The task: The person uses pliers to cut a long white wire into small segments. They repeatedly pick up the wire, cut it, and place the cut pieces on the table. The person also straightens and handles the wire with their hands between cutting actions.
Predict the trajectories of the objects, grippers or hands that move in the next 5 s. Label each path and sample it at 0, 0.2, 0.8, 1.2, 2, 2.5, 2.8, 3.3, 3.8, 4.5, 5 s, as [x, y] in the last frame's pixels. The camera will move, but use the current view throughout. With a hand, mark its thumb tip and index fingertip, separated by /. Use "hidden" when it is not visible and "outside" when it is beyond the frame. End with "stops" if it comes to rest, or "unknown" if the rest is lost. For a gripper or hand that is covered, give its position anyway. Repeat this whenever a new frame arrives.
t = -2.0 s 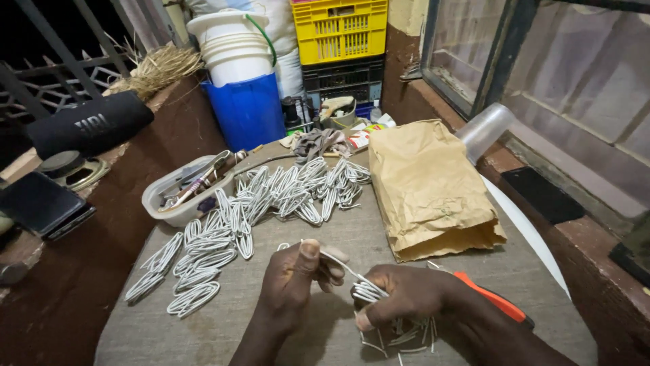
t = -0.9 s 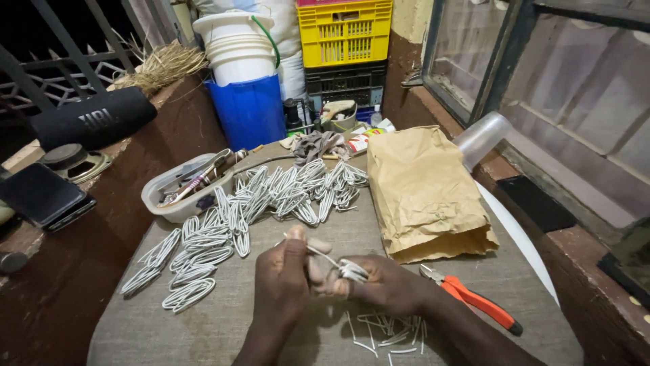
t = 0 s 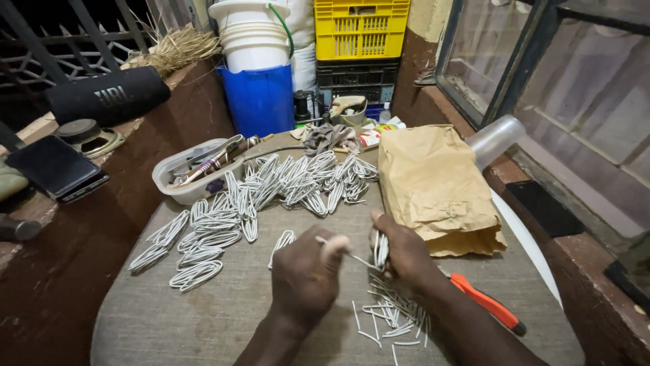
coiled white wire: [380, 250] [359, 274] [358, 251] [362, 254] [361, 248] [374, 265] [376, 262] [378, 259] [382, 263] [330, 285] [331, 276]
left hand: [345, 248]/[340, 253] [307, 216]/[316, 240] [279, 210]/[298, 226] [339, 241]/[328, 199] [352, 268]/[349, 252] [373, 285]/[362, 270] [375, 271]/[347, 268] [373, 273]/[350, 278] [371, 272]/[365, 274] [329, 223]/[341, 246] [268, 207]/[288, 206]
right hand: [374, 213]/[371, 245] [354, 248]/[353, 260] [363, 222]/[358, 256] [364, 228]/[375, 258] [360, 230]/[357, 265] [362, 245]/[378, 264] [363, 228]/[372, 254] [361, 239]/[371, 259] [366, 227]/[371, 260] [325, 308]/[332, 267] [330, 273]/[339, 289]

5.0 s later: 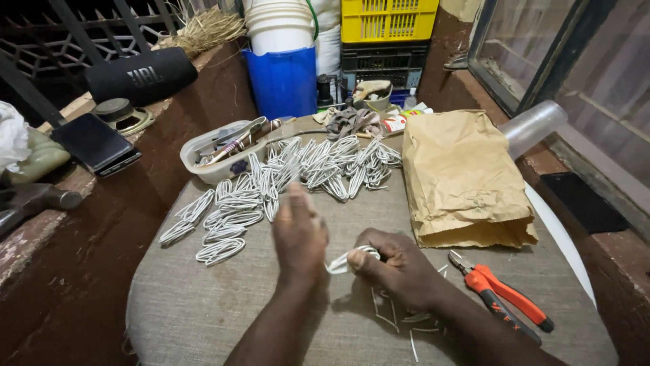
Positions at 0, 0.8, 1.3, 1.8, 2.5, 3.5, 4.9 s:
coiled white wire: [350, 260] [346, 267] [400, 226] [403, 232] [396, 235] [401, 239] [341, 243]
left hand: [290, 189]/[309, 189] [277, 189]/[303, 199] [368, 227]/[350, 201] [385, 250]/[373, 244] [371, 238]/[348, 224] [375, 235]/[356, 211] [309, 189]/[333, 206]
right hand: [350, 256]/[359, 273] [348, 229]/[350, 267] [383, 222]/[413, 240] [392, 214]/[409, 238] [402, 202]/[410, 232] [401, 198]/[398, 226] [351, 241]/[354, 271]

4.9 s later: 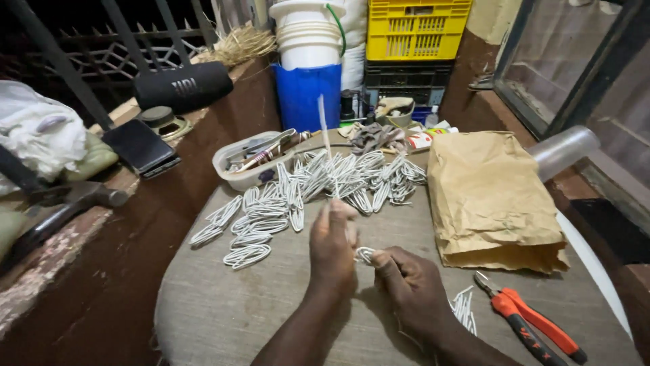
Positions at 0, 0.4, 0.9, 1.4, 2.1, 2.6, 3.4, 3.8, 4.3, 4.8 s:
coiled white wire: [365, 255] [362, 266] [354, 276] [345, 305] [342, 337] [345, 331] [260, 335] [264, 340] [267, 309] [262, 309]
left hand: [336, 201]/[358, 218] [323, 203]/[343, 237] [309, 202]/[329, 235] [315, 192]/[334, 188] [238, 176]/[257, 209] [270, 179]/[294, 176] [403, 265]/[389, 271] [426, 288]/[428, 281] [429, 299]/[414, 308] [430, 292]/[416, 312]
right hand: [375, 254]/[377, 285] [373, 264]/[381, 301] [352, 285]/[341, 318] [332, 326]/[360, 337] [360, 343]/[365, 358] [350, 340]/[357, 342] [462, 289]/[443, 255] [495, 300]/[476, 281] [506, 353]/[522, 303] [526, 319]/[513, 313]

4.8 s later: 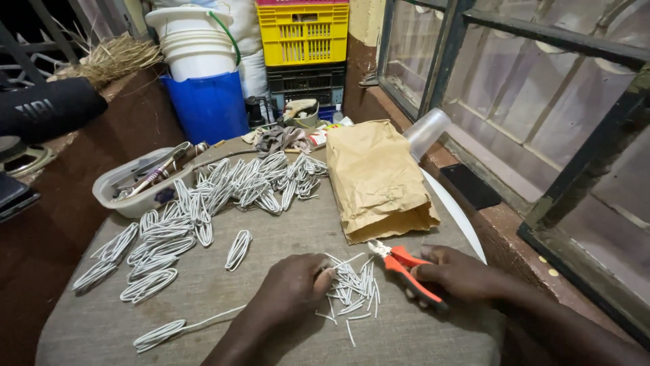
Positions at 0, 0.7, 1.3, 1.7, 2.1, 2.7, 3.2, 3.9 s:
coiled white wire: [160, 336] [165, 333] [163, 340] [170, 335] [176, 343] [183, 337] [181, 320] [199, 339]
orange-handled cutting pliers: [404, 267] [419, 271] [421, 255] [413, 245] [402, 259] [398, 273] [380, 274] [378, 269]
left hand: [332, 271]/[322, 292] [333, 272]/[321, 285] [337, 272]/[329, 284] [340, 266]/[326, 276] [348, 260]/[345, 264] [355, 260]/[351, 261] stops
right hand: [411, 272]/[404, 271] [429, 274]/[447, 268] [428, 268]/[446, 274] [414, 261]/[401, 252] [406, 287]/[389, 274] [403, 296]/[384, 269] [380, 295]/[366, 271] [381, 289]/[365, 255]

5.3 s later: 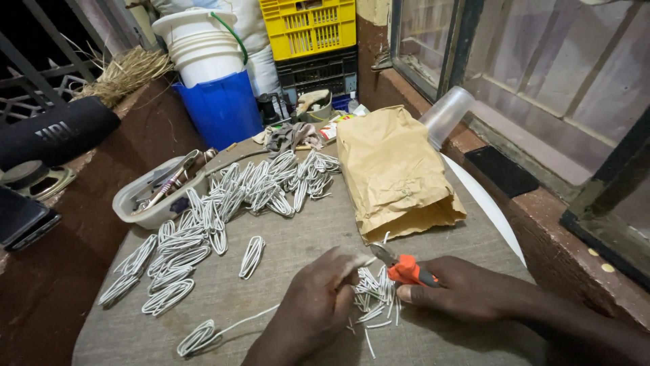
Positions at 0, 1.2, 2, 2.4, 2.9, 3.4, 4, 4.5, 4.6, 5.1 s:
coiled white wire: [198, 338] [223, 354] [228, 343] [245, 329] [240, 356] [377, 250] [368, 266] [356, 259] [354, 253] [375, 252]
left hand: [345, 288]/[374, 260] [364, 270]/[359, 280] [369, 278]/[367, 260] [367, 277]/[357, 290] [347, 267]/[351, 267] [363, 273]/[363, 278] [363, 276]/[364, 280] [349, 273]/[367, 268] [347, 268]/[366, 264] [361, 273]/[360, 290]
right hand: [400, 291]/[414, 301] [391, 289]/[388, 256] [390, 293]/[389, 268] [392, 300]/[401, 312] [404, 299]/[396, 278] [395, 297]/[398, 279] [395, 290]/[390, 262] [393, 293]/[407, 300] [402, 295]/[407, 291] [395, 300]/[396, 280]

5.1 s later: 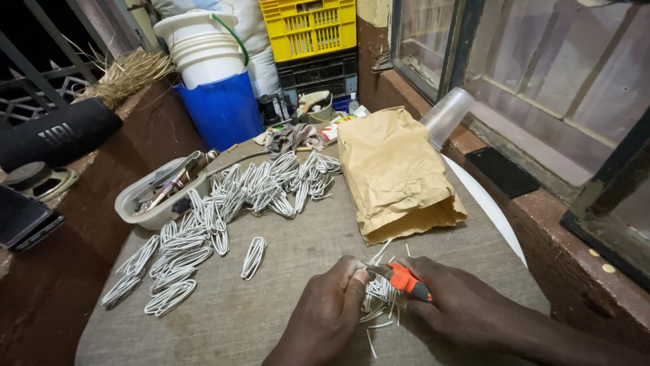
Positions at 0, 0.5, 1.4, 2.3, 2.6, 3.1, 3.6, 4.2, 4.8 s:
coiled white wire: [378, 254] [382, 254] [371, 266] [363, 249] [377, 255] [376, 255] [374, 270] [365, 259] [360, 248]
orange-handled cutting pliers: [403, 280] [404, 280] [402, 283] [406, 282] [405, 276] [405, 276] [408, 274] [412, 261] [409, 285]
left hand: [364, 275]/[363, 292] [369, 275]/[367, 293] [368, 274]/[368, 291] [360, 264]/[368, 281] [368, 271]/[373, 296] [376, 275]/[377, 300] [376, 282]/[372, 296] [363, 274]/[355, 281] [358, 268]/[371, 282]
right hand: [398, 302]/[398, 282] [392, 299]/[399, 280] [388, 308]/[414, 324] [419, 305]/[413, 287] [394, 299]/[406, 286] [394, 296]/[417, 282] [393, 291]/[409, 300] [403, 276]/[422, 275] [424, 310]/[415, 289]

